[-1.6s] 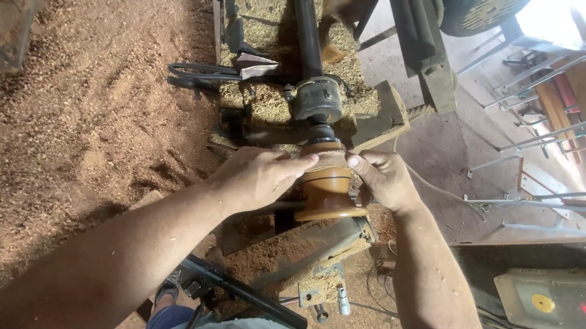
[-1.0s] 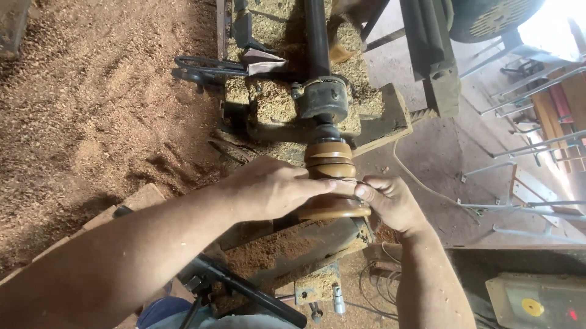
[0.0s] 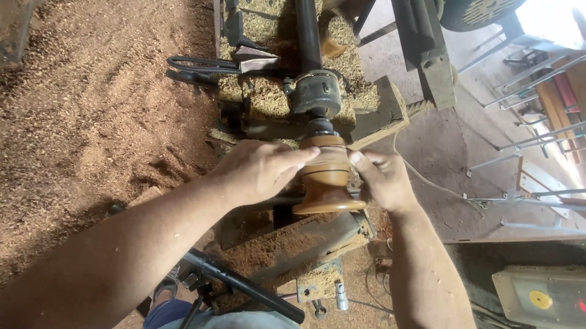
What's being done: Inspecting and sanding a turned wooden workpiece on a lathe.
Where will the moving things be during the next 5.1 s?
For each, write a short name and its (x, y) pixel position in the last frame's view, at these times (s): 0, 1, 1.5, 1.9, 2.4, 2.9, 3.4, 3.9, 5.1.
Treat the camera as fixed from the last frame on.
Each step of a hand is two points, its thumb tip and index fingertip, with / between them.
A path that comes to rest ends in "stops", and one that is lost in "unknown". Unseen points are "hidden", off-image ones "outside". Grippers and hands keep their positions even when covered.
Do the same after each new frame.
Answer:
brownish sanding cloth strip: (332, 155) (321, 144) (330, 158) (330, 161) (346, 193) (338, 175) (332, 162) (337, 225) (209, 298)
left hand: (296, 161)/(313, 160) (285, 153)/(302, 145) (295, 164)/(310, 159) (297, 171)/(309, 168) (322, 186)/(349, 187) (299, 170)/(324, 166) (295, 162)/(310, 159) (307, 193)/(310, 187) (155, 317)/(173, 315)
right hand: (350, 154)/(353, 180) (332, 141)/(337, 167) (343, 149)/(357, 177) (344, 155)/(361, 183) (354, 187)/(364, 209) (351, 172)/(364, 194) (347, 163)/(359, 186) (398, 283)/(414, 287) outside

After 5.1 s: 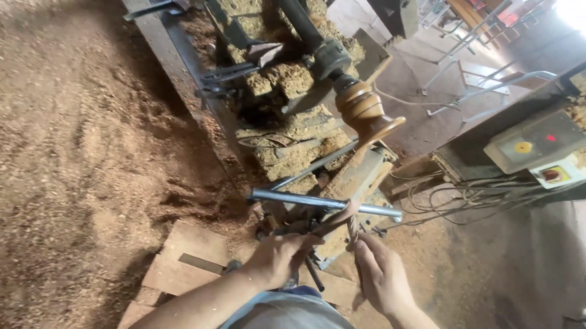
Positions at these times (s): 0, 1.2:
brownish sanding cloth strip: (342, 218) (307, 235)
left hand: (310, 250)/(323, 242) (269, 276)/(274, 245)
right hand: (358, 240)/(345, 256) (335, 213)/(338, 210)

